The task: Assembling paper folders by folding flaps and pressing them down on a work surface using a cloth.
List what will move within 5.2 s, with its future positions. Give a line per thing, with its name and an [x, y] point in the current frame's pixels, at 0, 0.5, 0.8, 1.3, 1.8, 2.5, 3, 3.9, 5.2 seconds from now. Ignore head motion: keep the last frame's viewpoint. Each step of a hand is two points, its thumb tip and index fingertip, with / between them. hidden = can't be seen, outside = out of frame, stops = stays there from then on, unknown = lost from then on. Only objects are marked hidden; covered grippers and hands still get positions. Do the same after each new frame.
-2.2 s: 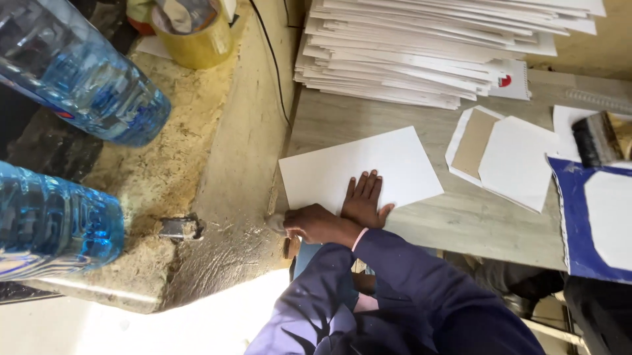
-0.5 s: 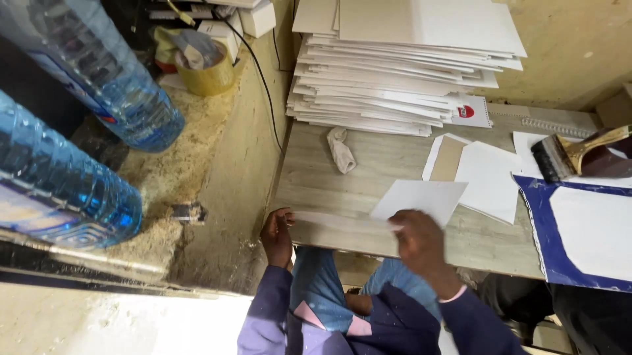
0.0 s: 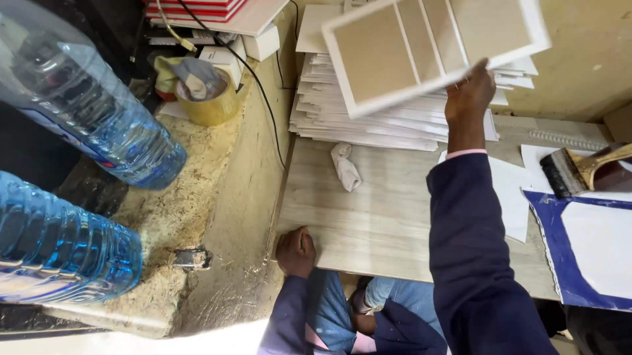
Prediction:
white folder with brown cardboard panels: [434, 44] [425, 70] stops
white folder with brown cardboard panels: [506, 195] [506, 195] [506, 195] [480, 189] [470, 219] [408, 272] [405, 257] [381, 235] [384, 238]
left hand: [304, 233]/[307, 230] [305, 237]/[308, 233] [308, 239]/[311, 235] [317, 243]/[321, 240] [339, 287]/[344, 284] [349, 281]/[345, 267] [320, 238]/[316, 219] [339, 210]/[338, 191] [339, 214]/[339, 202]
right hand: [486, 61]/[486, 67] [514, 217]/[540, 222] [495, 215]/[508, 222] [505, 199]/[506, 211] [478, 243]/[479, 239] [428, 259]/[416, 249] [495, 220]/[454, 218] [374, 216]/[383, 197] [383, 222]/[395, 210]

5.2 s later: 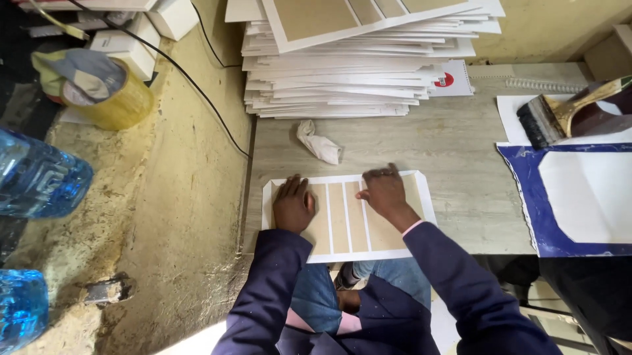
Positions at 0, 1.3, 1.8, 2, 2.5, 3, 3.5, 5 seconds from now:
white folder with brown cardboard panels: [349, 217] [348, 216] [346, 229] [342, 260] [343, 262] [359, 236] [346, 206] [339, 216]
crumpled white cloth: [320, 143] [389, 155] [379, 136] stops
left hand: [308, 194]/[306, 181] [298, 195]/[299, 190] [314, 287]/[320, 281] [286, 263]/[274, 261] [308, 251]/[294, 242] [332, 268]/[320, 254] [281, 177]/[275, 176] [322, 191]/[317, 174]
right hand: [356, 195]/[368, 181] [403, 173]/[399, 171] [366, 191]/[374, 188] [354, 208]/[355, 204] [296, 224]/[279, 193] [341, 176]/[338, 165] [402, 170]/[406, 163] [339, 196]/[356, 183]

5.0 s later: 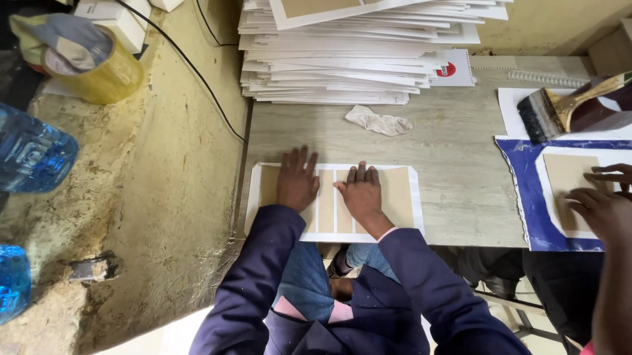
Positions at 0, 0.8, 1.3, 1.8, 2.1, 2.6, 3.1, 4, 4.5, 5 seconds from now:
white folder with brown cardboard panels: [334, 202] [335, 201] [334, 203] [333, 203] [333, 206] [326, 204] [333, 245] [329, 222] stops
crumpled white cloth: [378, 121] [378, 121] [362, 164] [310, 159] [302, 154] [284, 138] [309, 119] stops
left hand: [318, 176]/[313, 158] [298, 179]/[288, 161] [288, 178]/[288, 169] [286, 175]/[286, 170] [290, 179]/[289, 178] [305, 211]/[291, 222] [274, 225]/[270, 220] [280, 149]/[285, 142] [283, 145]/[284, 141] [272, 150]/[276, 149]
right hand: [335, 182]/[353, 169] [364, 167]/[373, 157] [358, 173]/[363, 171] [307, 176]/[307, 171] [303, 170]/[297, 166] [296, 157]/[282, 149] [365, 196]/[364, 199] [373, 142]/[367, 138] [367, 139]/[368, 136] [366, 138]/[361, 144]

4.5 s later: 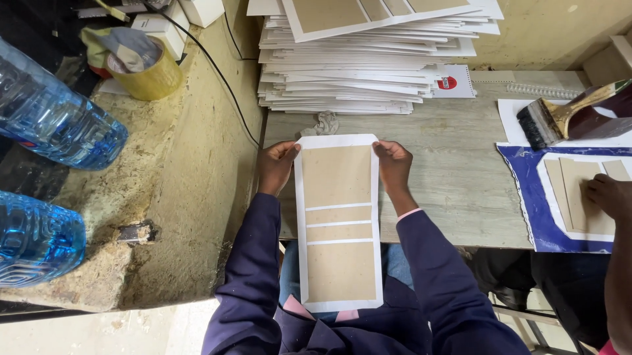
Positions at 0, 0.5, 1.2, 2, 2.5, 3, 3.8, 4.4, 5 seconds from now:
white folder with brown cardboard panels: [338, 223] [337, 223] [336, 222] [339, 220] [338, 225] [337, 225] [338, 223] [347, 218] [354, 243]
crumpled white cloth: [322, 125] [322, 125] [322, 125] [322, 125] [322, 125] [322, 125] [375, 123] [375, 129] [375, 129]
left hand: [298, 146]/[299, 143] [288, 150]/[292, 150] [290, 156]/[295, 152] [305, 161]/[307, 154] [316, 170]/[316, 152] [312, 173]/[312, 152] [302, 168]/[307, 161] [274, 183]/[278, 183] [289, 174]/[303, 170]
right hand: [375, 143]/[376, 140] [375, 141]/[370, 147] [381, 147]/[373, 152] [325, 168]/[331, 142] [323, 169]/[328, 162] [332, 169]/[347, 162] [374, 147]/[365, 140] [319, 262]/[318, 271] [383, 179]/[385, 174]

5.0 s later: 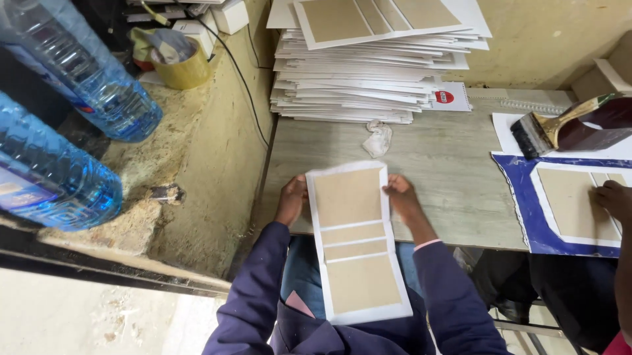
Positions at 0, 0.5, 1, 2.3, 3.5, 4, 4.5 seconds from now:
crumpled white cloth: [377, 139] [377, 139] [377, 139] [377, 139] [377, 139] [374, 138] [363, 167]
left hand: [296, 175]/[308, 172] [310, 177]/[311, 175] [304, 178]/[308, 175] [319, 166]/[323, 167] [335, 184]/[337, 178] [337, 182]/[339, 173] [333, 184]/[337, 180]
right hand: [383, 181]/[385, 176] [382, 168]/[382, 166] [385, 175]/[381, 177] [382, 169]/[379, 166] [341, 185]/[360, 175] [376, 149]/[372, 138] [366, 180]/[367, 181]

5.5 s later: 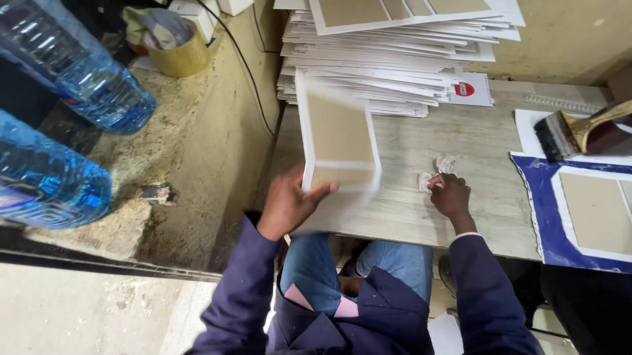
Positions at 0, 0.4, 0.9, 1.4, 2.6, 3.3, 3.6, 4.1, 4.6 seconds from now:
white folder with brown cardboard panels: [338, 163] [353, 174] stops
crumpled white cloth: [436, 173] [447, 169] [378, 163] [385, 191] [350, 158] [410, 153] [403, 151] [416, 163] [384, 181]
left hand: [342, 185]/[323, 177] [351, 203]/[351, 180] [338, 177]/[325, 159] [338, 175]/[325, 158] [325, 174]/[325, 158] [326, 173]/[327, 159] [325, 172]/[326, 159] [326, 173]/[326, 159] [321, 176]/[320, 162]
right hand: [434, 187]/[432, 187] [454, 181]/[452, 174] [371, 180]/[371, 179] [378, 209]/[379, 209] [341, 173]/[343, 172] [398, 157]/[407, 162] [398, 156]/[406, 159] [407, 166]/[416, 169] [386, 189]/[388, 189]

